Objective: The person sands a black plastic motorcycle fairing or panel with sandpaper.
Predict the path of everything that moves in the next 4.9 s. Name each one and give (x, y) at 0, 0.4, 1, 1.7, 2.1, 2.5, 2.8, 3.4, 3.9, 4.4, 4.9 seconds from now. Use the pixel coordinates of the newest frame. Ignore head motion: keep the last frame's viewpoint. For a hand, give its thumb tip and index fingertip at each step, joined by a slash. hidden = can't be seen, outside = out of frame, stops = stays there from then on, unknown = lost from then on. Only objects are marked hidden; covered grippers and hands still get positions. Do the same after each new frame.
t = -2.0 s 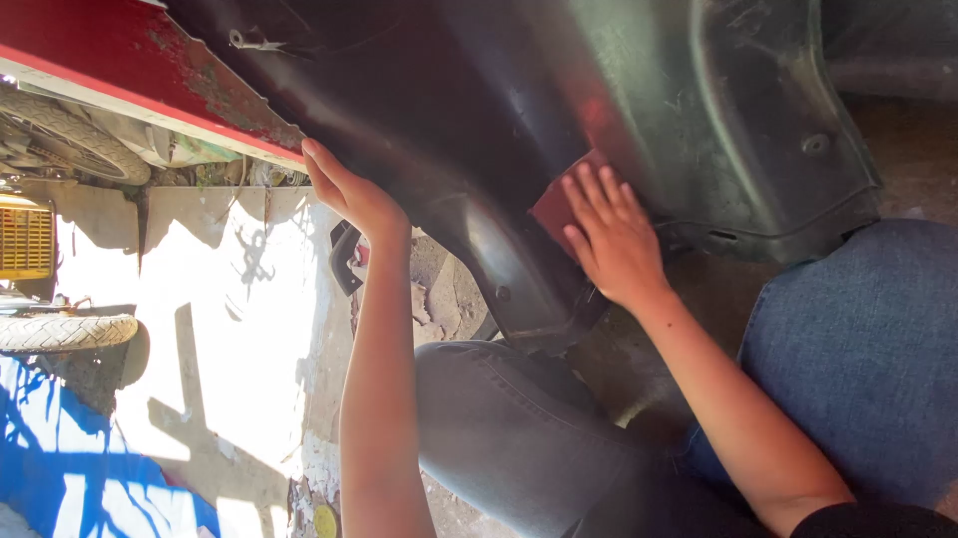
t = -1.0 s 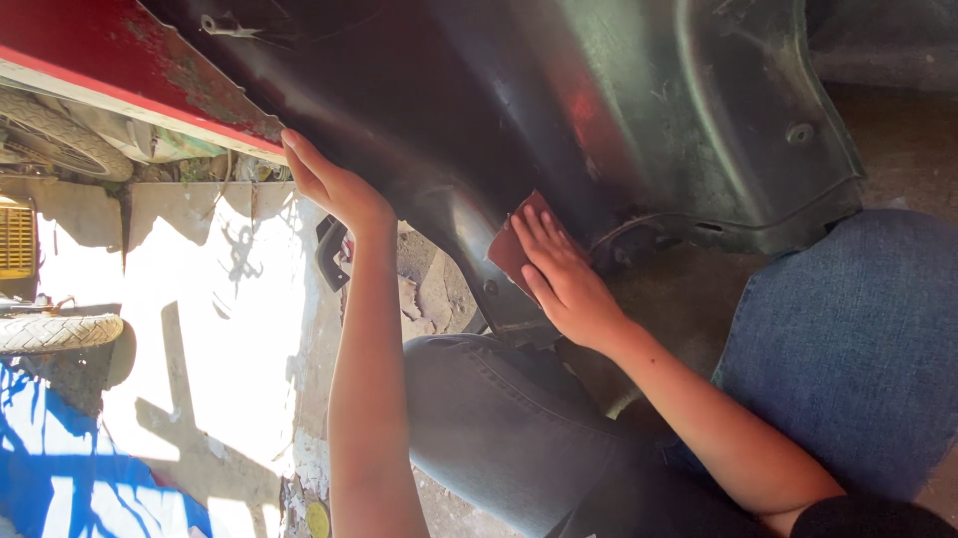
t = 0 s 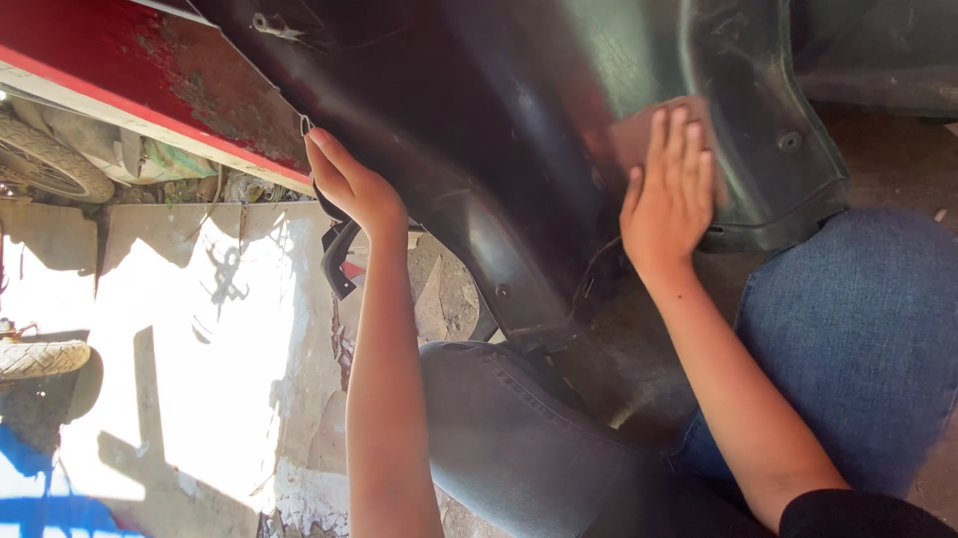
reddish-brown sandpaper sheet: (659, 146) (663, 131) (600, 162) (553, 200) (588, 206) (554, 219) (525, 204) (507, 254) (479, 240) (490, 267) (494, 271)
large black plastic fairing panel: (536, 109) (522, 97) (523, 100) (528, 107) (536, 108) (534, 111) (534, 111) (513, 111) (523, 114) stops
left hand: (316, 132)/(344, 142) (305, 130)/(334, 136) (307, 130)/(337, 140) (308, 131)/(332, 128) (316, 132)/(333, 117) (315, 131)/(337, 126) (312, 130)/(330, 121) (298, 133)/(326, 142) (298, 136)/(328, 145) (296, 131)/(328, 141) (296, 129)/(327, 132)
right hand: (629, 170)/(660, 116) (626, 166)/(655, 108) (580, 193)/(600, 138) (537, 245)/(542, 193) (566, 248)/(575, 197) (543, 267)/(544, 215) (508, 251)/(515, 190) (508, 311)/(477, 278) (488, 289)/(449, 248) (499, 314)/(465, 272) (501, 316)/(463, 283)

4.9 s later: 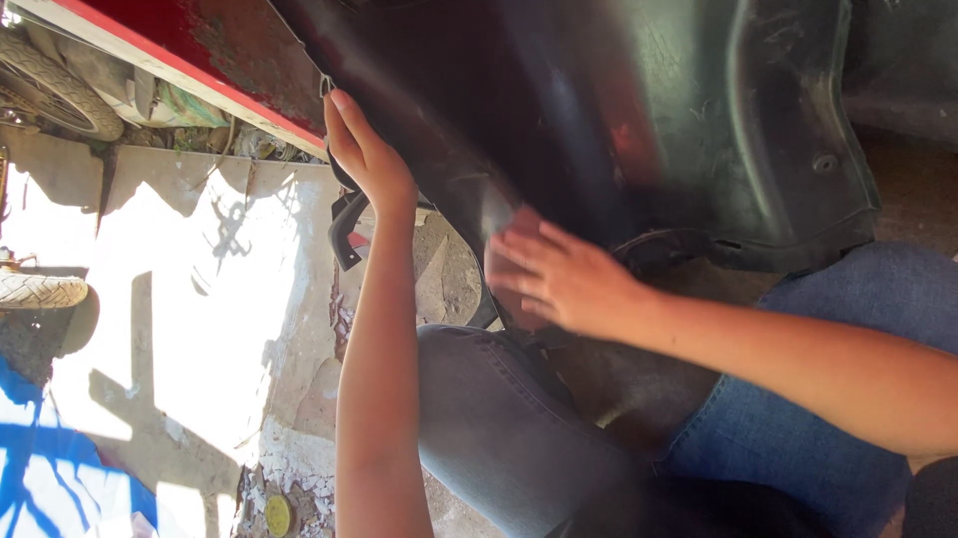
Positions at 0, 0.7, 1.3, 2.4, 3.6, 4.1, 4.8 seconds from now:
reddish-brown sandpaper sheet: (519, 265) (540, 237) (541, 233) (537, 216) (563, 168) (506, 95) (413, 92)
large black plastic fairing panel: (576, 102) (564, 92) (566, 92) (565, 94) (560, 88) (557, 45) (566, 35)
left hand: (338, 94)/(366, 101) (336, 92)/(364, 112) (335, 95)/(365, 113) (336, 93)/(367, 110) (338, 98)/(368, 117) (310, 119)/(349, 85) (306, 149)/(358, 88)
right hand: (520, 311)/(486, 273) (540, 257)/(523, 231) (541, 250)/(543, 240) (523, 255)/(536, 191) (548, 193)/(556, 139) (492, 132)/(497, 67) (416, 114)/(409, 41)

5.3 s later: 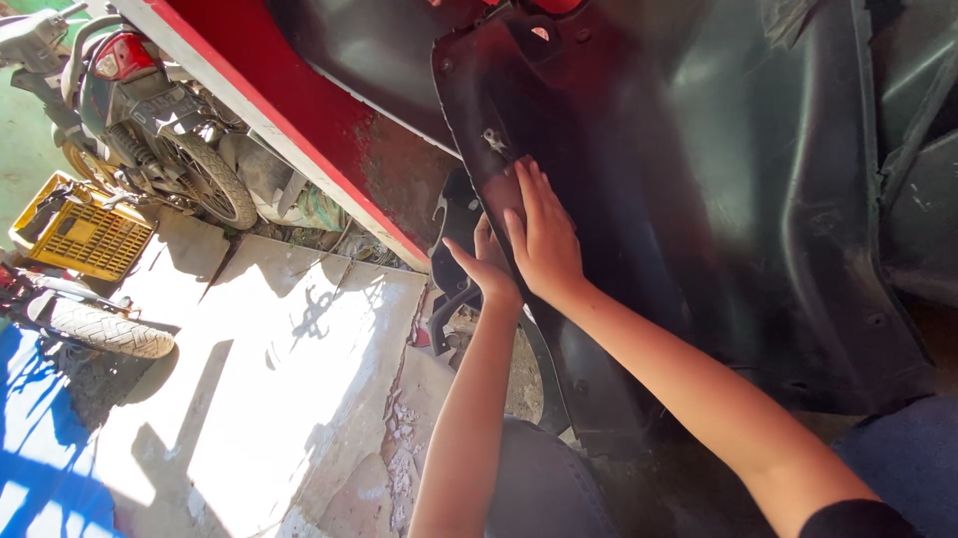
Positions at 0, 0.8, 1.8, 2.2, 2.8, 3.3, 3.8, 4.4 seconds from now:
reddish-brown sandpaper sheet: (509, 194) (531, 226) (566, 267) (538, 209) (556, 206) (695, 120) (586, 169) (589, 147)
large black plastic fairing panel: (659, 197) (661, 204) (660, 209) (652, 205) (660, 208) (659, 218) stops
left hand: (445, 239)/(493, 205) (448, 235)/(499, 204) (454, 231)/(501, 205) (456, 229)/(502, 205) (465, 230)/(496, 211) (474, 234)/(487, 216) stops
right hand: (509, 213)/(524, 163) (527, 248)/(543, 196) (556, 290)/(573, 239) (529, 230)/(540, 180) (552, 225)/(572, 179) (654, 147)/(677, 92) (571, 200)/(583, 151) (563, 160)/(587, 116)

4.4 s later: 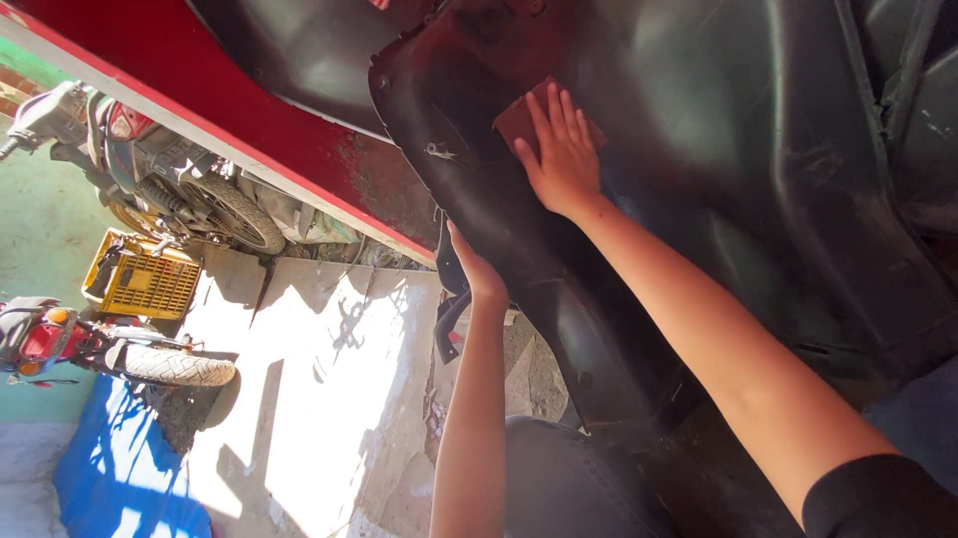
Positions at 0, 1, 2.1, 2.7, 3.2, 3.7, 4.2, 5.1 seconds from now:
reddish-brown sandpaper sheet: (542, 123) (525, 105) (514, 158) (524, 159) (546, 159) (571, 177) (604, 197) (637, 136)
large black plastic fairing panel: (632, 182) (638, 180) (637, 175) (642, 170) (632, 168) (625, 174) (620, 174) (604, 175)
left hand: (449, 230)/(457, 207) (454, 224)/(474, 199) (457, 225)/(479, 198) (455, 223)/(474, 196) (453, 222)/(473, 195) (452, 226)/(472, 203) (451, 228)/(474, 203) (444, 232)/(456, 213)
right hand: (519, 142)/(534, 92) (505, 121)/(519, 72) (508, 173)/(509, 136) (519, 172)/(530, 124) (539, 177)/(546, 130) (561, 193)/(563, 145) (599, 216)/(597, 165) (625, 156)/(621, 101)

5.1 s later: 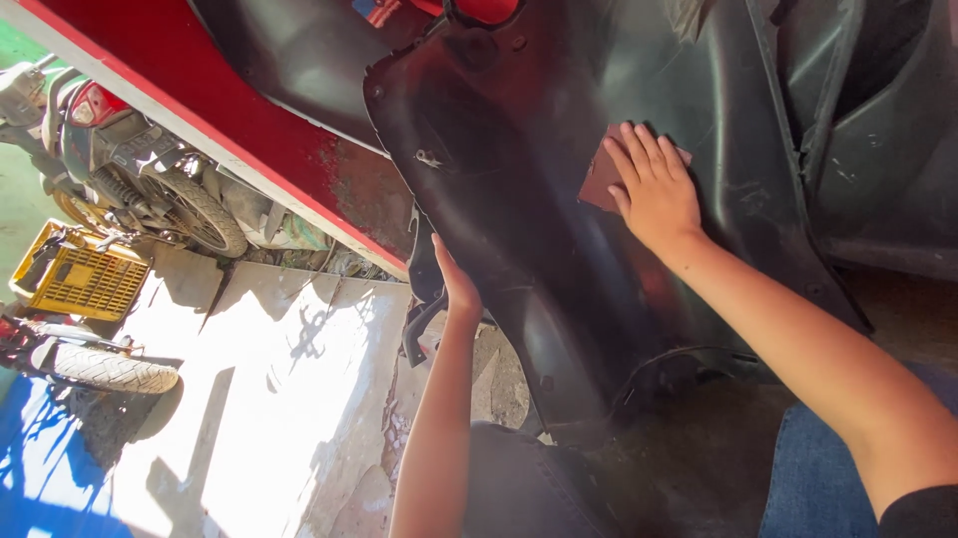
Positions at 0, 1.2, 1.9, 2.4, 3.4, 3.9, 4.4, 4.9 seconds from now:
reddish-brown sandpaper sheet: (626, 169) (685, 109) (659, 162) (661, 143) (631, 140) (617, 97) (623, 66) (708, 5)
large black plastic fairing panel: (591, 202) (583, 207) (585, 206) (564, 191) (565, 197) (563, 191) stops
left hand: (434, 243)/(446, 226) (438, 248)/(444, 233) (564, 236)/(551, 211) (668, 151)/(638, 122) (679, 139)/(629, 115) (652, 92)/(606, 71) (648, 60)/(598, 44) (687, 6)/outside
right hand: (613, 186)/(613, 135) (667, 130)/(681, 62) (681, 156)/(673, 113) (710, 146)/(685, 116) (800, 100)/(788, 92) (792, 104)/(778, 98) (794, 99)/(784, 90) (788, 102)/(776, 93)

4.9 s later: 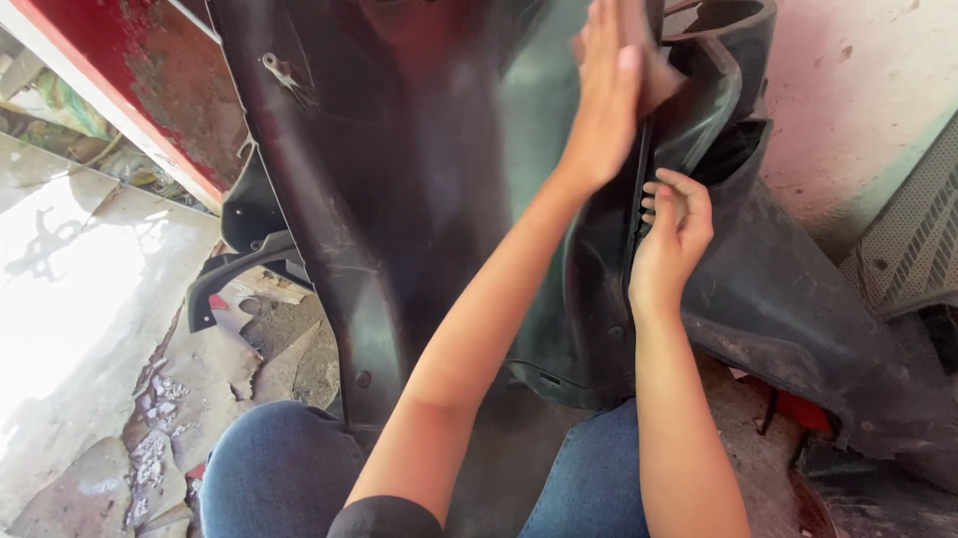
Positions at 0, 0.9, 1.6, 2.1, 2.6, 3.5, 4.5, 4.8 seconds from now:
reddish-brown sandpaper sheet: (641, 63) (622, 58) (617, 66) (645, 55) (623, 64) (640, 60) (608, 52) (618, 48)
large black plastic fairing panel: (446, 172) (449, 171) (453, 165) (444, 170) (444, 167) (435, 173) (428, 163) (426, 163)
left hand: (626, 52)/outside (592, 61)/(592, 8) (573, 50)/(586, 16) (594, 56)/(595, 10) (573, 62)/(580, 22) (582, 73)/(586, 17) (565, 56)/(565, 14) (566, 34)/(585, 3)
right hand: (665, 187)/(659, 174) (661, 185)/(655, 174) (656, 185)/(651, 171) (653, 183)/(650, 168) (656, 184)/(653, 171) (641, 191)/(643, 172) (535, 199)/(586, 137) (539, 198)/(588, 137)

